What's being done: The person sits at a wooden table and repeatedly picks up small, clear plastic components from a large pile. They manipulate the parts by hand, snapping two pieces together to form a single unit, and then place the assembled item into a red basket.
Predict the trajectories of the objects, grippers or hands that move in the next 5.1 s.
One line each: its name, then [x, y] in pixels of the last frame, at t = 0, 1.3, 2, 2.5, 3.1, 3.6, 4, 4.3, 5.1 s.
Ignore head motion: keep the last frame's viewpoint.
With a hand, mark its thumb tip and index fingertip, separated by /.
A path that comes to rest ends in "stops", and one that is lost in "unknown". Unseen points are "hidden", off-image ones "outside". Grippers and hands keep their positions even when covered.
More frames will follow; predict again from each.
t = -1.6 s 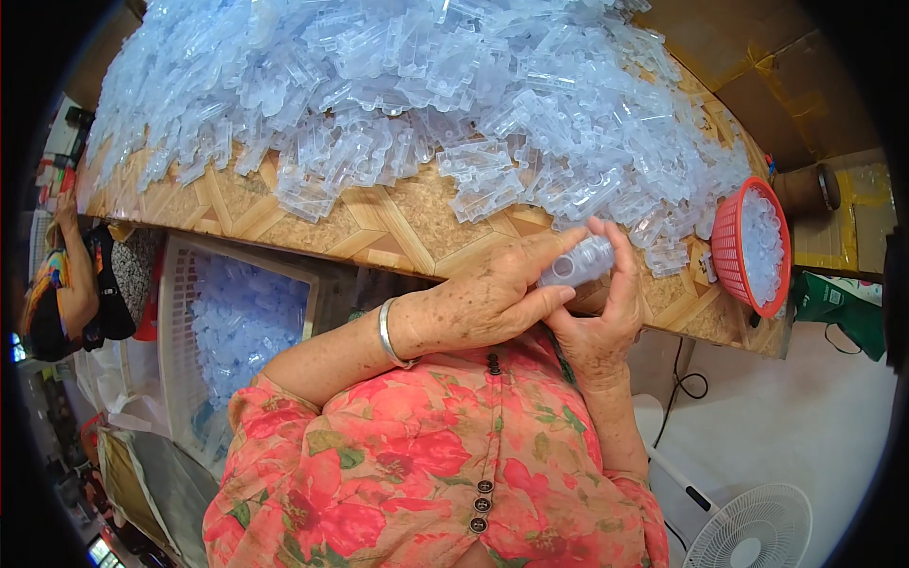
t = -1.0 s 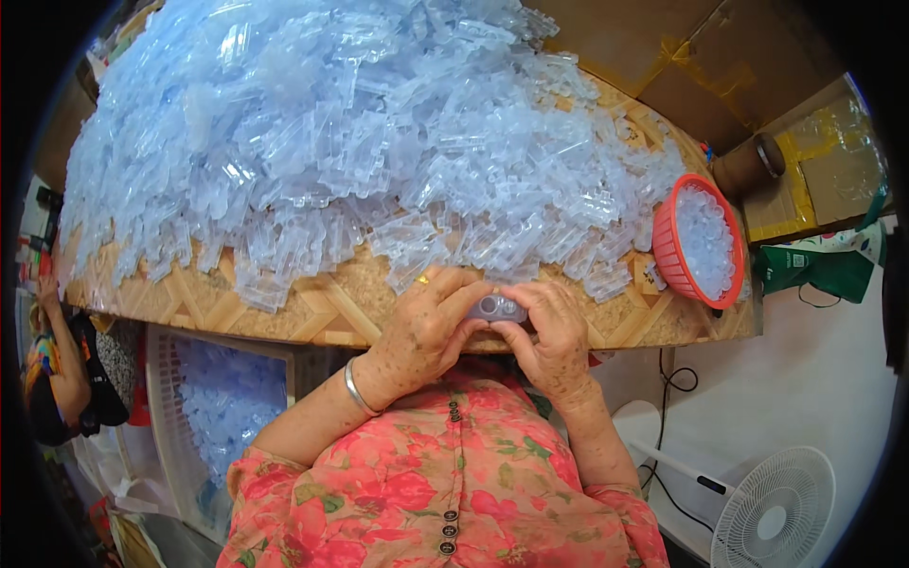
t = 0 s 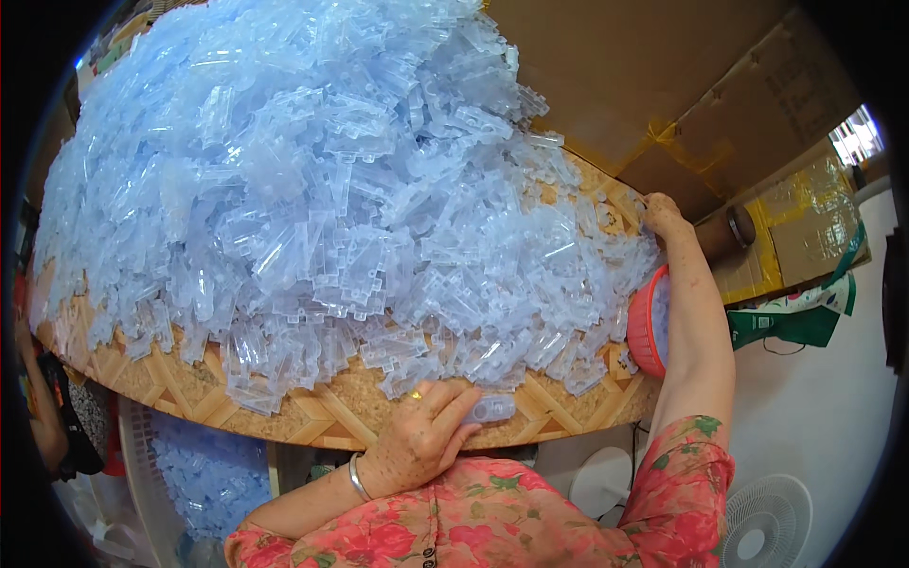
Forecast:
left hand: [470, 426]/[476, 390] [471, 417]/[480, 392] [474, 418]/[467, 380] [474, 407]/[473, 389] [472, 409]/[477, 391] [236, 469]/[223, 457] [359, 447]/[351, 425] [471, 410]/[472, 394] [465, 402]/[469, 384]
right hand: [643, 211]/[643, 204] [488, 414]/[490, 398] [503, 403]/[514, 378] [485, 405]/[486, 392] [482, 405]/[477, 392] [488, 415]/[481, 392] [492, 410]/[484, 403] [561, 224]/[557, 214] [566, 203]/[568, 193]

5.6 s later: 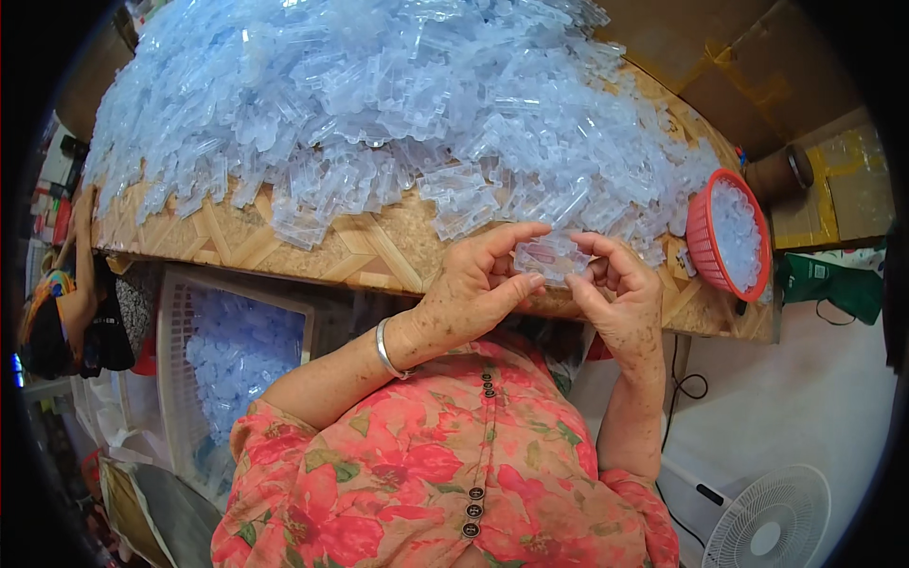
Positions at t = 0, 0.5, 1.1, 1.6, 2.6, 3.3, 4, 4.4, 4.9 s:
clear plastic casing half: [551, 257] [523, 248] [512, 230] [535, 242] [533, 239] [533, 242] [523, 233] [522, 239] [527, 243]
clear plastic casing half: hidden hidden [601, 226] [555, 241] [600, 244] [608, 232] hidden hidden hidden
left hand: [535, 279]/[545, 228] [516, 260]/[519, 230] [506, 239]/[509, 209] [516, 229]/[542, 210] [516, 235]/[540, 205] [507, 234]/[534, 210] [490, 221]/[521, 204] [491, 226]/[525, 212] [499, 232]/[527, 217]
right hand: [570, 279]/[574, 237] [584, 246]/[606, 205] [599, 256]/[617, 190] [529, 277]/[574, 209] [645, 247]/[590, 210] [624, 244]/[617, 204] [639, 123]/[646, 104] [621, 112]/[632, 110] [665, 109]/[667, 113]

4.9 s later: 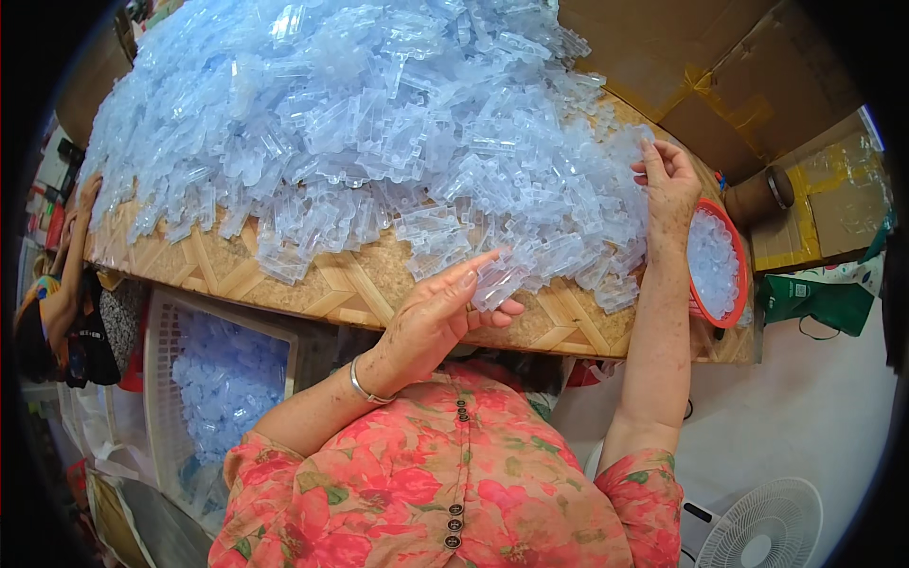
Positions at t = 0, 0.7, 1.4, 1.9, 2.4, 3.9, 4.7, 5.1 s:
clear plastic casing half: [498, 281] [500, 276] [497, 276] [485, 272] [475, 262] [504, 263] [515, 273] [520, 277]
clear plastic casing half: [629, 146] [569, 258] [618, 205] hidden hidden hidden hidden hidden
clear plastic casing half: hidden hidden hidden [584, 86] [581, 85] [526, 267] [525, 279] [527, 283]
left hand: [470, 273]/[500, 254] [474, 270]/[502, 248] [473, 273]/[498, 251] [459, 275]/[484, 249] [451, 265]/[477, 239] [476, 267]/[503, 225] [490, 283]/[516, 246] [500, 303]/[519, 247]
right hand: [640, 140]/[642, 144] [597, 249]/[598, 246] [626, 214]/[641, 199] [581, 101]/[586, 88] [583, 99]/[594, 95] [499, 303]/[542, 225] [496, 308]/[544, 232] [486, 308]/[550, 243]

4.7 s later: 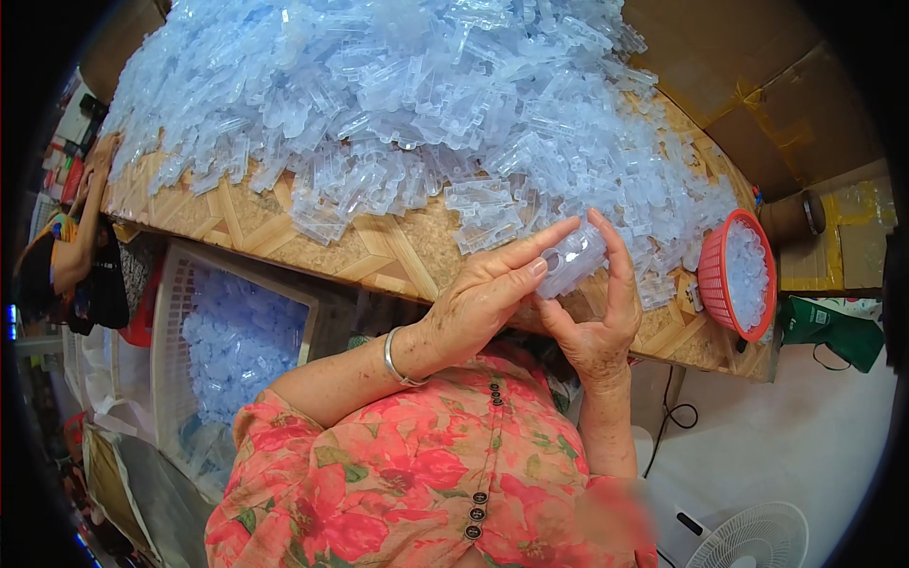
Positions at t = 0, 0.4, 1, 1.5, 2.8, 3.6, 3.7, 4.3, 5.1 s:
clear plastic casing half: [567, 257] [572, 262] [571, 265] [573, 264] [560, 297] [551, 287] [552, 286] [555, 298] [554, 281]
clear plastic casing half: [577, 264] [579, 269] [576, 272] [579, 271] [564, 303] [552, 291] [555, 291] [558, 298] [556, 287]
left hand: [543, 264]/[568, 230] [552, 285]/[573, 231] [546, 281]/[569, 237] [544, 276]/[572, 236] [543, 320]/[574, 270] [527, 300]/[549, 265] [526, 301]/[547, 265] [530, 318]/[550, 274] [540, 301]/[550, 258]
right hand: [540, 290]/[602, 220] [530, 290]/[605, 231] [523, 292]/[601, 238] [523, 287]/[605, 237] [532, 310]/[584, 257] [548, 312]/[567, 271] [557, 316]/[579, 267] [718, 166]/[716, 157] [568, 302]/[571, 274]

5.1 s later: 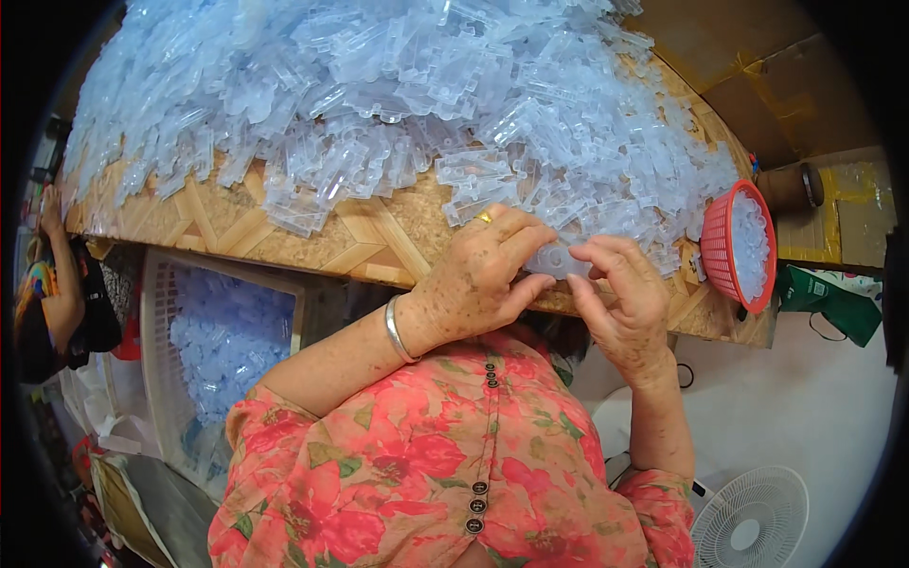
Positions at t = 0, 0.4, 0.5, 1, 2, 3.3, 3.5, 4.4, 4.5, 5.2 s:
clear plastic casing half: [558, 258] [553, 256] [546, 259] [558, 253] [544, 273] hidden hidden hidden hidden hidden
clear plastic casing half: [561, 266] [555, 262] [548, 263] [560, 259] [546, 278] hidden hidden hidden hidden hidden
clear plastic casing half: hidden hidden hidden hidden hidden hidden hidden [629, 51] [637, 55] [567, 243]
left hand: [543, 279]/[553, 235] [538, 275]/[547, 245] [537, 276]/[547, 248] [537, 271]/[550, 233] [546, 259]/[562, 249] [201, 353]/[184, 327] [331, 277]/[331, 251] [533, 289]/[545, 265] [535, 288]/[547, 264] [541, 268]/[553, 195]
right hand: [573, 280]/[577, 251] [558, 271]/[562, 249] [557, 274]/[561, 253] [560, 271]/[568, 232] [551, 260]/[547, 256] [548, 280]/[543, 260] [554, 284]/[546, 269] [636, 59]/[643, 52] [643, 62]/[651, 59] [565, 276]/[599, 231]

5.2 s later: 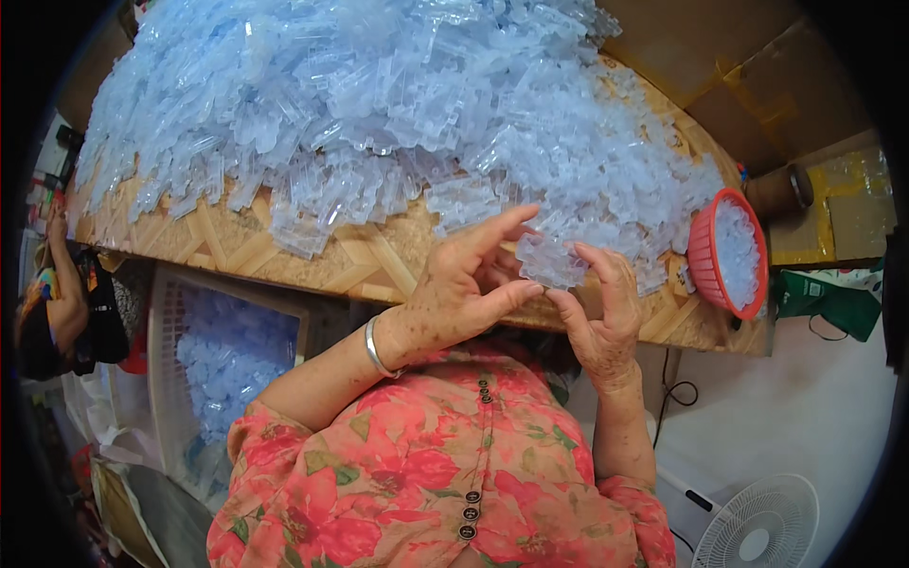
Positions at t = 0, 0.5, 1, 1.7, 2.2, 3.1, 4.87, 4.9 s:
clear plastic casing half: [550, 260] [537, 275] [515, 254] [514, 249] [529, 252] [522, 259] stops
clear plastic casing half: hidden hidden [581, 239] [545, 254] [550, 253] [541, 254] hidden hidden
left hand: [525, 285]/[534, 215] [528, 299]/[536, 246] [513, 278]/[505, 228] [508, 266]/[517, 218] [509, 264]/[526, 225] [506, 258]/[523, 204] [504, 270]/[518, 211] [502, 269]/[516, 210]
right hand: [550, 292]/[579, 247] [583, 285]/[609, 251] [569, 254]/[598, 215] [530, 289]/[564, 232] [525, 287]/[566, 233] [524, 291]/[559, 235] [660, 152]/[661, 138] [658, 165]/[660, 149]

